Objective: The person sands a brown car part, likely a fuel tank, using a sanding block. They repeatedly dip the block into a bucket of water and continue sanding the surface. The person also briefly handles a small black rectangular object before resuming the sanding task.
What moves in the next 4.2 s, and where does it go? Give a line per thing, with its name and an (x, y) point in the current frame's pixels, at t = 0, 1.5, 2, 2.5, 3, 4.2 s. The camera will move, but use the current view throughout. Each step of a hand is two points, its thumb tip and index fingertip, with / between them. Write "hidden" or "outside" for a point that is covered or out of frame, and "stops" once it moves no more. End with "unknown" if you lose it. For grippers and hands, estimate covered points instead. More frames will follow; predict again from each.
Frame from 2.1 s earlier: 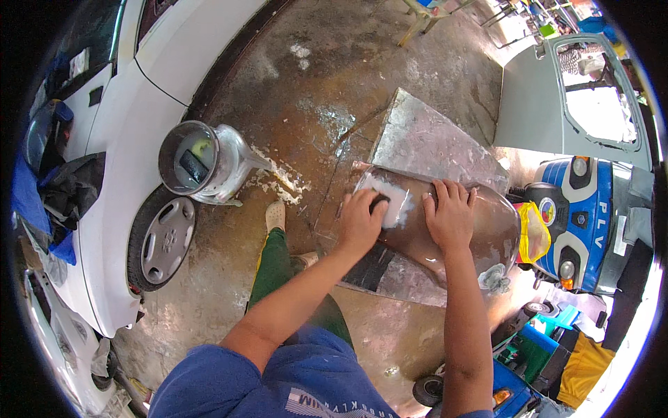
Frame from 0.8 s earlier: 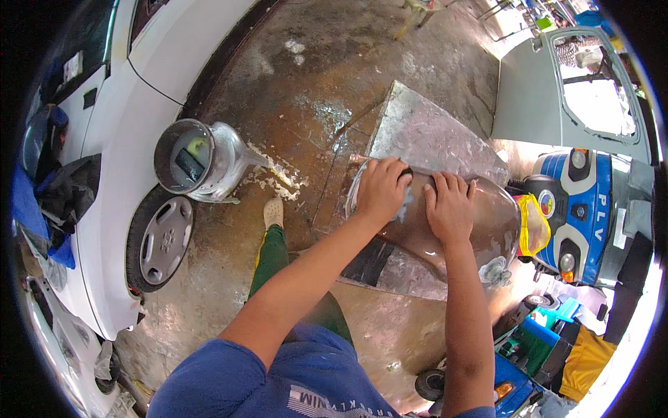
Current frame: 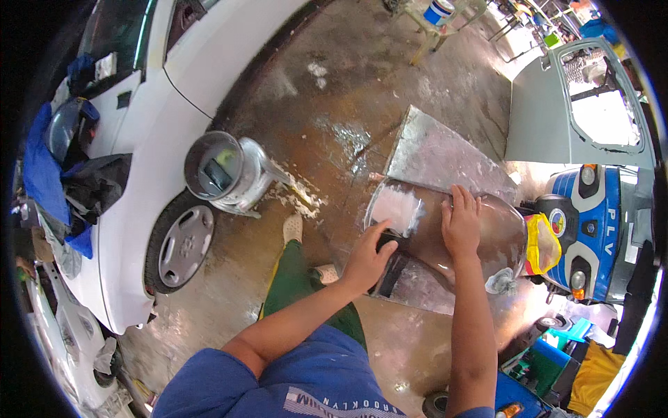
dark sanding block: (388, 241) (473, 245) (483, 232) (483, 240) stops
black sandpaper piece: (389, 239) (477, 235) (486, 222) stops
left hand: (393, 244)/(387, 220) (228, 176)/(230, 179) (429, 225)/(427, 216) (416, 194)/(398, 174) (405, 219)/(396, 187) (406, 206)/(388, 181)
right hand: (447, 204)/(455, 186) (487, 221)/(477, 225) (493, 212)/(486, 214) (494, 219)/(487, 219) stops

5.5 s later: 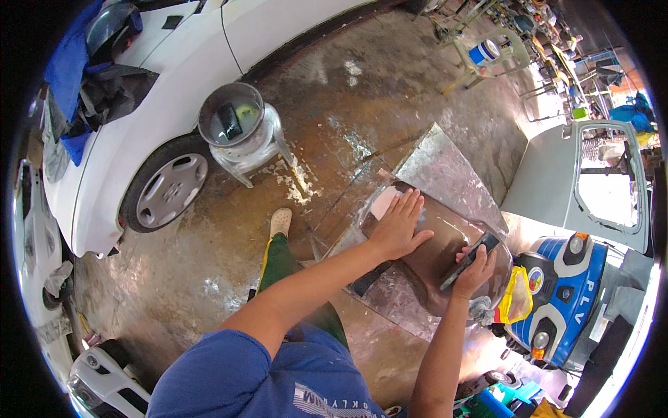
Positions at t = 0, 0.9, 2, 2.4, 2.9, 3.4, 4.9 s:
dark sanding block: (469, 261) (466, 260) (465, 254) (452, 258) (280, 201) (254, 168) (279, 209)
black sandpaper piece: (477, 253) (474, 252) (475, 243) (462, 247) (278, 197) (252, 162) (257, 172)
left hand: (428, 233)/(418, 196) (391, 288)/(390, 252) (370, 201)/(373, 204) (345, 243)/(346, 241) (265, 197)/(277, 205) (244, 167)/(252, 165) (234, 147)/(250, 139)
right hand: (484, 246)/(482, 243) (483, 244)/(478, 242) (480, 238)/(474, 237) (467, 242)/(460, 241) (266, 201)/(288, 197) (233, 180)/(268, 153) (263, 194)/(293, 191)

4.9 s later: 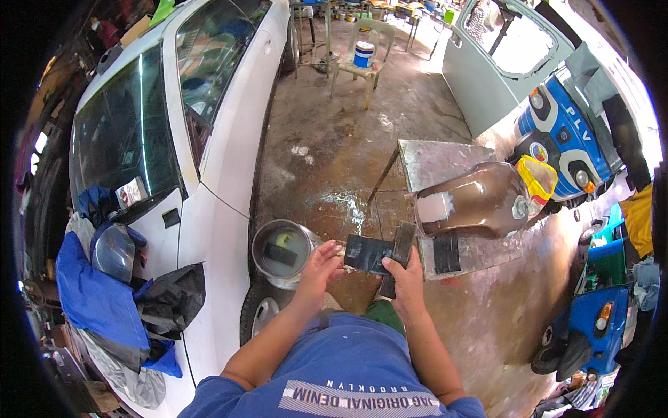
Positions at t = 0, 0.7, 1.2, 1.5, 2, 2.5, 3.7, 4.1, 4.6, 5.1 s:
dark sanding block: (398, 258) (384, 254) (377, 250) (373, 258) (357, 253) (357, 251) (352, 246) (314, 250) (270, 295) (284, 296)
black sandpaper piece: (368, 254) (356, 262) (358, 258) (343, 252) (348, 248) (351, 249) (345, 243) (317, 253) (269, 293) (276, 287)
left hand: (335, 256)/(336, 246) (348, 263)/(352, 260) (350, 262)/(354, 257) (335, 252)/(344, 250) (342, 253)/(349, 245) (345, 251)/(353, 242) (341, 247)/(348, 238) (318, 252)/(323, 251) (274, 295)/(270, 289) (276, 287)/(269, 283)
right hand: (385, 259)/(393, 245) (368, 265)/(378, 251) (363, 266)/(376, 243) (374, 261)/(373, 240) (354, 269)/(368, 242) (355, 267)/(367, 239) (351, 261)/(361, 237) (329, 261)/(326, 250) (299, 266)/(295, 262) (302, 233)/(305, 241)

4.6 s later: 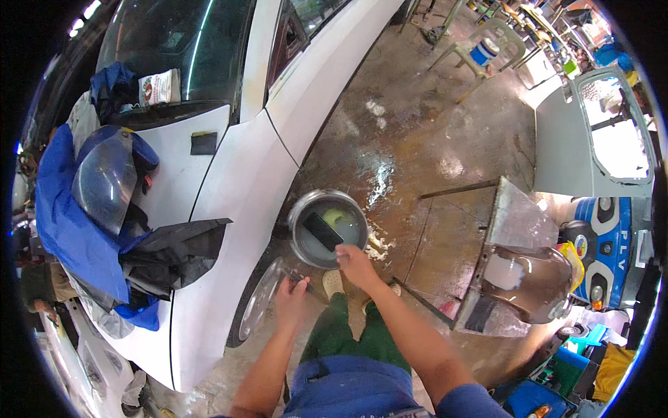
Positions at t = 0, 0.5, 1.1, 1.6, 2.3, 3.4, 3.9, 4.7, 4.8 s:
dark sanding block: (296, 280) (313, 291) (501, 256) (492, 252) (495, 251) (505, 263) (505, 270) (510, 252) (509, 258)
black sandpaper piece: (295, 278) (307, 277) (502, 253) (494, 250) (496, 249) (506, 261) (506, 268) (511, 250) (509, 256)
left hand: (301, 283)/(298, 272) (309, 279)/(300, 266) (503, 267)/(495, 252) (495, 266)/(489, 252) (495, 262)/(491, 248) (503, 276)/(505, 262) (504, 282)/(506, 268) (508, 266)/(510, 252) (509, 270)/(512, 255)
right hand: (339, 256)/(336, 249) (364, 226)/(365, 238) (525, 269)/(530, 251) (518, 271)/(527, 250) (519, 272)/(528, 251) (521, 273)/(529, 252) (521, 272)/(529, 253) (525, 268)/(529, 251) (525, 268)/(529, 252)

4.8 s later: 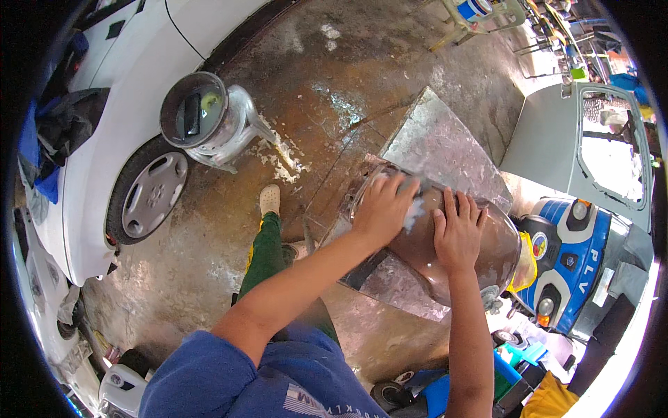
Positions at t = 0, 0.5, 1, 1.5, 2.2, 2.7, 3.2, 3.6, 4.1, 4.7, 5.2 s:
dark sanding block: (411, 185) (410, 213) (415, 173) (392, 203) (390, 201) (388, 188) (384, 175) (397, 188) (405, 203) (414, 168) (408, 196)
black sandpaper piece: (412, 183) (412, 211) (417, 171) (394, 201) (392, 199) (390, 185) (386, 173) (399, 187) (407, 201) (416, 165) (410, 194)
left hand: (409, 204)/(416, 182) (407, 232)/(416, 213) (411, 193)/(417, 172) (388, 211)/(389, 191) (386, 220)/(385, 199) (388, 209)/(388, 187) (389, 190)/(388, 182) (400, 209)/(399, 187) (404, 219)/(405, 197) (417, 184)/(416, 161) (405, 212)/(409, 191)

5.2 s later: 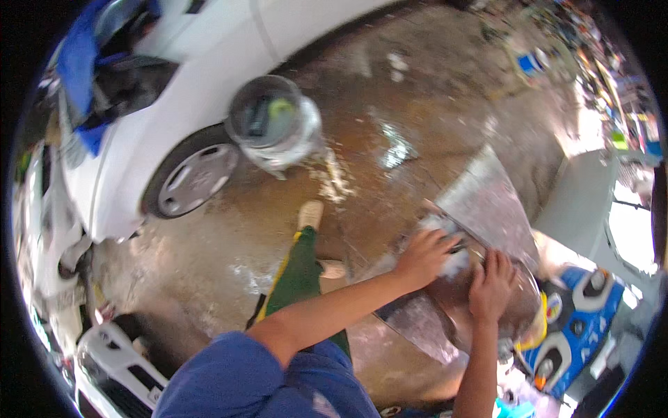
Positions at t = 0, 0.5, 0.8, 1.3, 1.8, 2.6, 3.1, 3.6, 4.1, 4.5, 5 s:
dark sanding block: (453, 247) (442, 264) (451, 268) (454, 272) (474, 238) (443, 217) (440, 235) (441, 258) (437, 222) (447, 218) (450, 251)
black sandpaper piece: (455, 246) (444, 263) (453, 267) (457, 270) (477, 236) (446, 215) (442, 233) (444, 256) (440, 220) (449, 216) (453, 249)
left hand: (447, 261)/(455, 242) (438, 275)/(448, 256) (445, 278)/(458, 261) (446, 289)/(460, 273) (463, 251)/(475, 235) (445, 227)/(444, 209) (438, 247)/(442, 229) (433, 268)/(440, 249) (433, 238)/(435, 219) (439, 234)/(442, 216) (439, 264)/(452, 245)

